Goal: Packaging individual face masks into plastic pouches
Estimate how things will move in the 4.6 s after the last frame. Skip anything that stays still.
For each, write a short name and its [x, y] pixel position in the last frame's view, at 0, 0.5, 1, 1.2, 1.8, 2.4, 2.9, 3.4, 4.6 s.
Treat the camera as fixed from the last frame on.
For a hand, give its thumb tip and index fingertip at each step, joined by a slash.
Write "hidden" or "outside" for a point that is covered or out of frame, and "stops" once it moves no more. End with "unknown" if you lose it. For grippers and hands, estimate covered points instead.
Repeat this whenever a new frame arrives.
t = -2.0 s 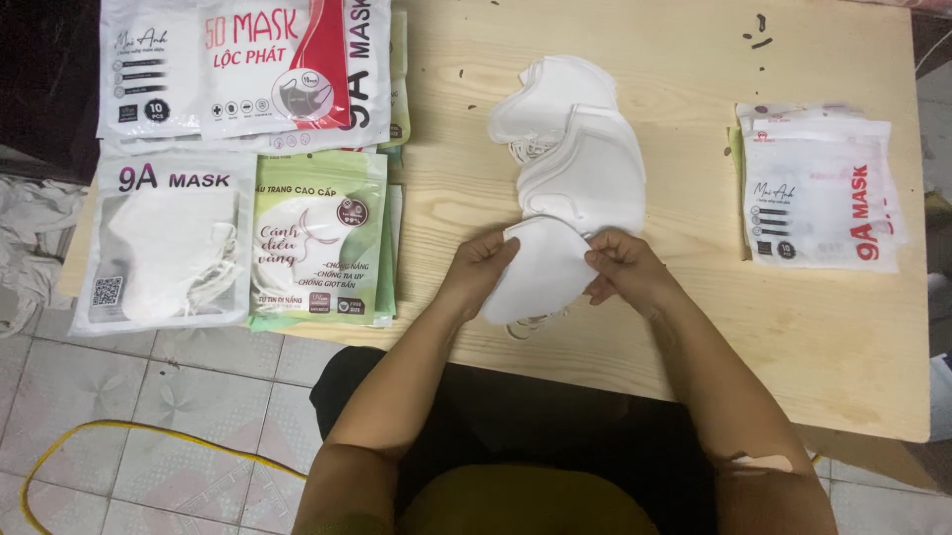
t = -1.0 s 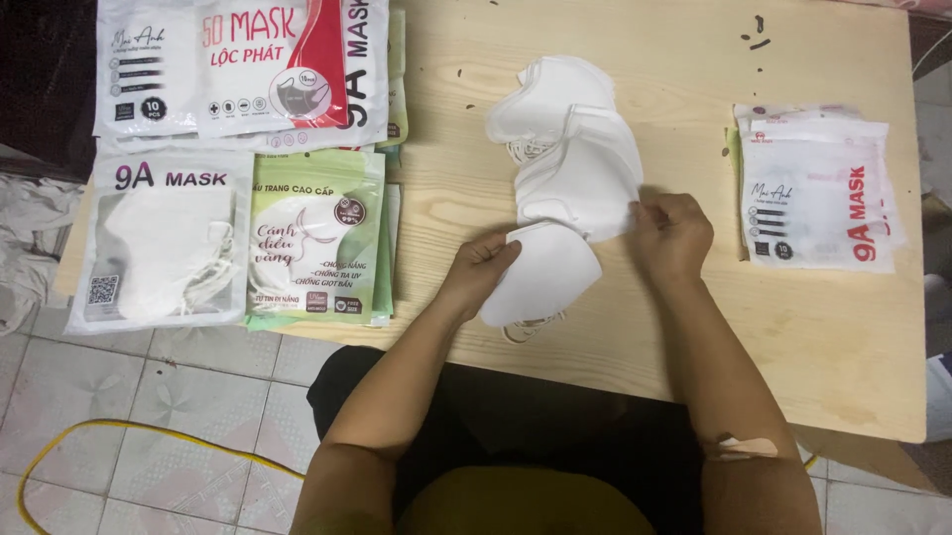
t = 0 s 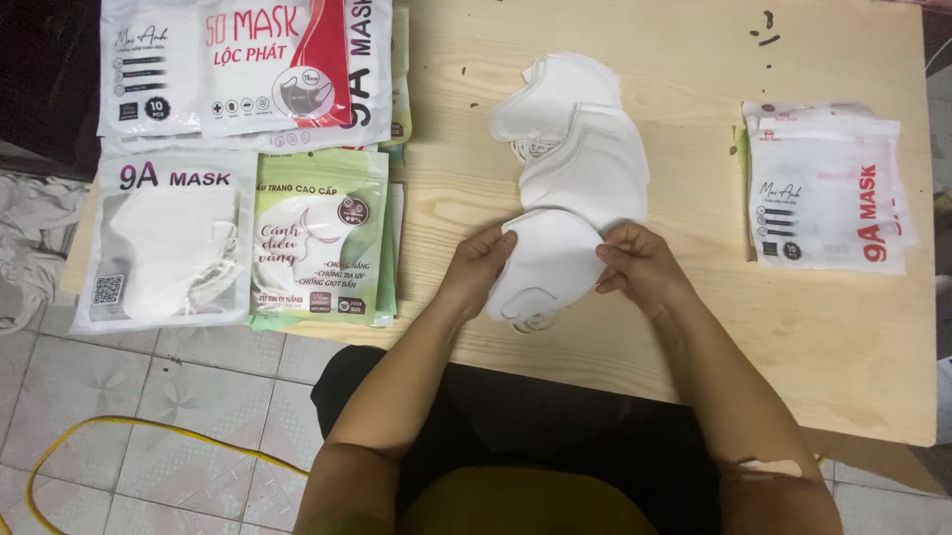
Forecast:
white face mask: [588, 175] [588, 175] [586, 180] [591, 177] [554, 264] [543, 270] [544, 269] [542, 269] hidden
white face mask: hidden hidden hidden hidden [587, 169] [587, 169] [585, 174] [638, 178] [545, 269]
right hand: [601, 250]/[606, 246] [622, 222]/[656, 191] [615, 216]/[640, 203] [639, 195]/[648, 192] [602, 243]/[608, 241] [621, 208]/[643, 193] [621, 210]/[654, 182] [669, 195]/[683, 188] [613, 216]/[641, 186]

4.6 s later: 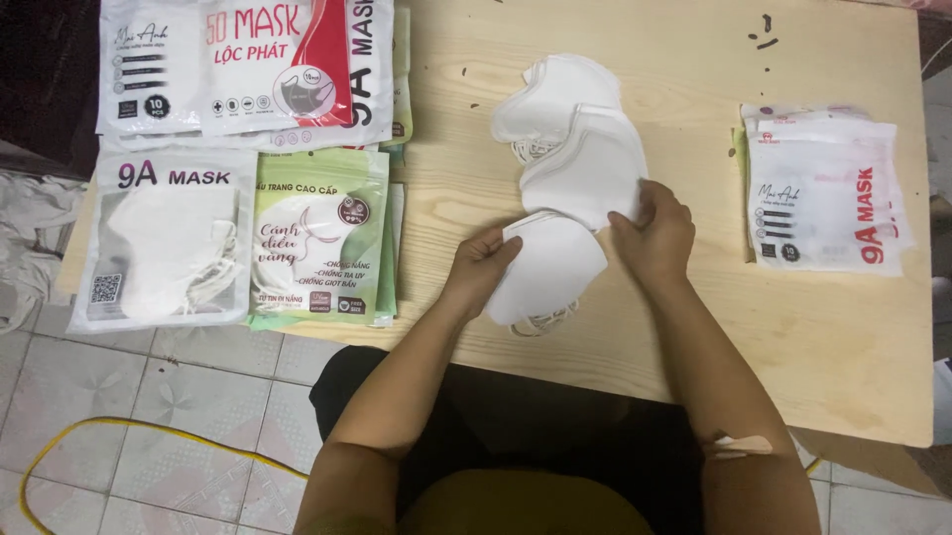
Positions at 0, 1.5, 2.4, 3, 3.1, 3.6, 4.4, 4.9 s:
white face mask: [586, 172] [551, 266] [546, 268] [547, 269] [547, 269] hidden hidden hidden
white face mask: hidden [587, 169] [587, 169] [608, 174] [618, 177] [576, 242] [586, 236] [541, 270]
left hand: [523, 240]/[528, 233] [521, 235]/[526, 230] [523, 250]/[513, 210] [520, 254]/[534, 237] [517, 251]/[529, 234] [502, 224]/[516, 222] [505, 230]/[511, 230] [513, 239]/[515, 238]
right hand: [613, 216]/[642, 186] [600, 246]/[597, 243] [622, 210]/[647, 184] [667, 181]/[683, 171] [679, 183]/[694, 174] [632, 223]/[649, 216] [644, 218]/[650, 215] [580, 244]/[589, 237]

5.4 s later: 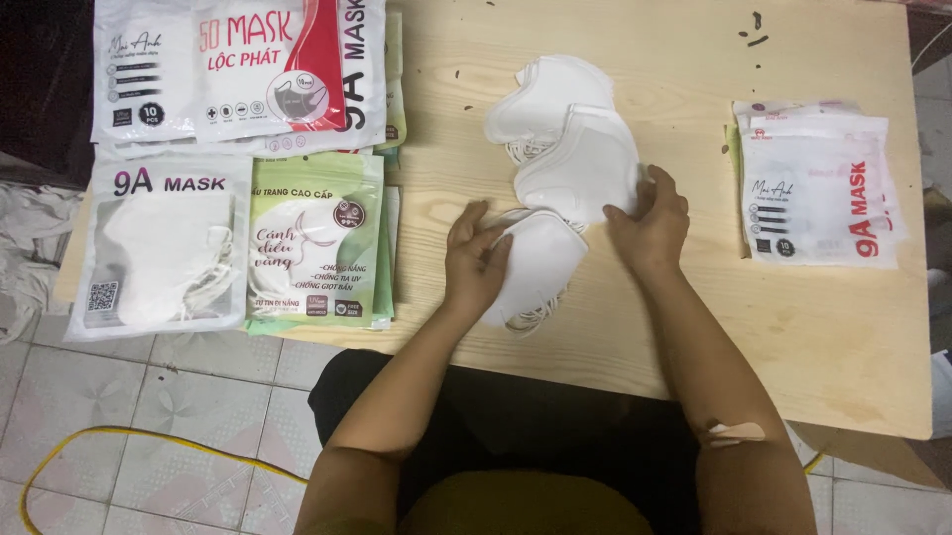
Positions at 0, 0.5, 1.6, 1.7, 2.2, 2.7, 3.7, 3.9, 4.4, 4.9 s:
white face mask: [580, 168] [584, 169] [551, 261] [546, 260] [541, 266] [532, 268] hidden hidden hidden hidden
white face mask: hidden hidden [584, 162] [584, 162] [584, 162] [588, 170] [563, 280] [558, 281] [558, 264] [537, 270]
left hand: [507, 237]/[506, 229] [511, 235]/[519, 221] [504, 229]/[514, 227] [508, 227]/[516, 224] [512, 233]/[517, 228] [514, 234]/[520, 231] [504, 231]/[516, 227] [503, 232]/[516, 228] [508, 232]/[519, 229] [516, 235]/[525, 235]
right hand: [608, 215]/[651, 173] [611, 208]/[649, 173] [581, 239]/[582, 234] [575, 242]/[577, 236] [608, 187]/[635, 164] [621, 182]/[641, 167] [606, 249]/[615, 240] [595, 252]/[603, 241] [611, 229]/[615, 223] [579, 238]/[583, 235]

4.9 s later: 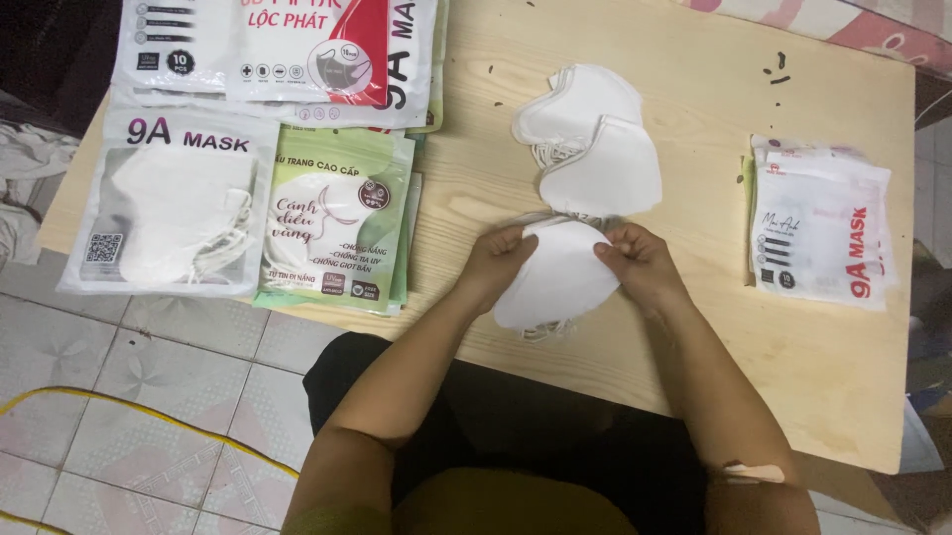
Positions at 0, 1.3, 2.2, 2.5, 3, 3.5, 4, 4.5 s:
white face mask: [604, 171] [566, 275] [557, 275] [559, 277] [558, 275] hidden hidden hidden
white face mask: hidden [603, 170] [600, 171] [604, 171] [630, 182] [560, 276] stops
right hand: [598, 247]/[602, 245] [591, 258]/[596, 256] [630, 190]/[661, 169] [629, 190]/[667, 167] [708, 173]/[706, 171] [611, 248]/[608, 246] [630, 184]/[659, 163] [649, 173]/[659, 165]

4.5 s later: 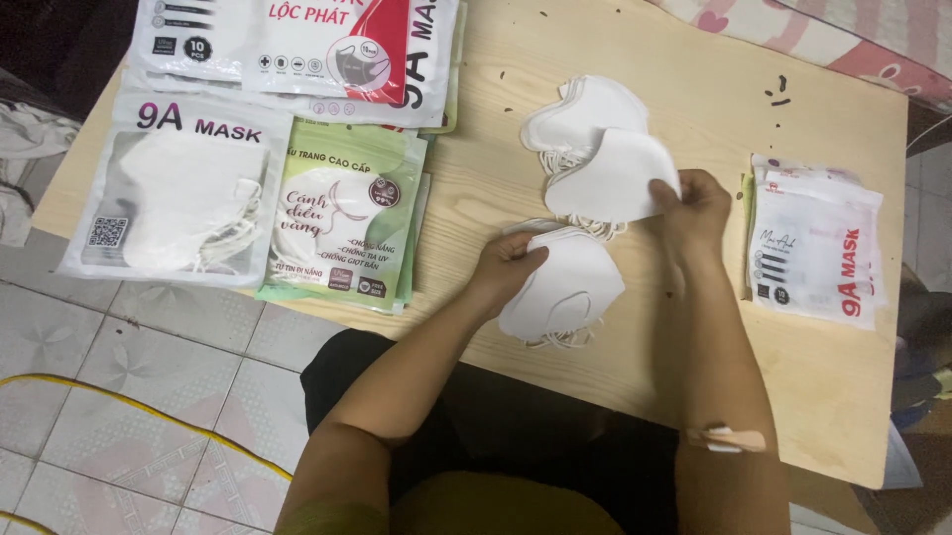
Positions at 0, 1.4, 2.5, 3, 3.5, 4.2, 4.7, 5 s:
white face mask: [614, 178] [556, 284] [559, 289] [560, 290] [562, 291] [560, 301] hidden hidden
white face mask: hidden [607, 179] [607, 179] [607, 179] [623, 190] [626, 235] [562, 291] [561, 293]
right hand: [655, 187]/[665, 179] [603, 263]/[600, 245] [603, 259]/[602, 266] [629, 188]/[677, 156] [670, 186]/[691, 179] [689, 217]/[691, 211] [605, 263]/[608, 259] [638, 212]/[662, 194]

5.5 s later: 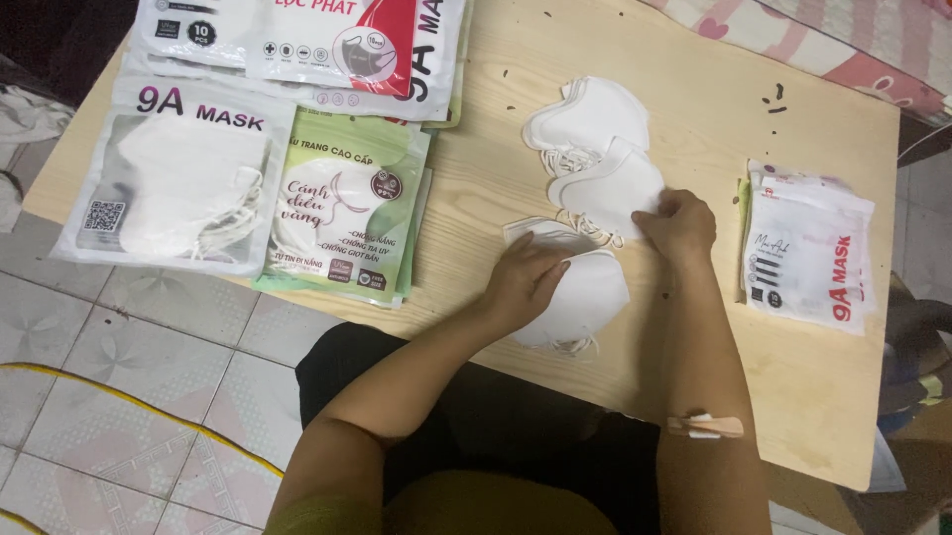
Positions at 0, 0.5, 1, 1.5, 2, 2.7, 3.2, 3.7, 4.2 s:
white face mask: [613, 192] [641, 188] [565, 294] [572, 299] [575, 299] hidden hidden hidden hidden
white face mask: hidden hidden [623, 192] [623, 192] [622, 194] [632, 274] [583, 306] stops
left hand: [566, 262]/[576, 253] [558, 255]/[570, 251] [548, 250]/[564, 259] [555, 255]/[565, 253] [553, 260]/[562, 249] [562, 265]/[575, 257] [565, 257]/[574, 259] [560, 251]/[569, 253] [569, 263]/[573, 256]
right hand: [637, 216]/[664, 199] [679, 204]/[681, 197] [613, 294]/[613, 287] [631, 224]/[646, 206] [646, 204]/[681, 182] [675, 239]/[684, 234] [613, 269]/[615, 263] [628, 268]/[632, 257] [620, 237]/[634, 227]

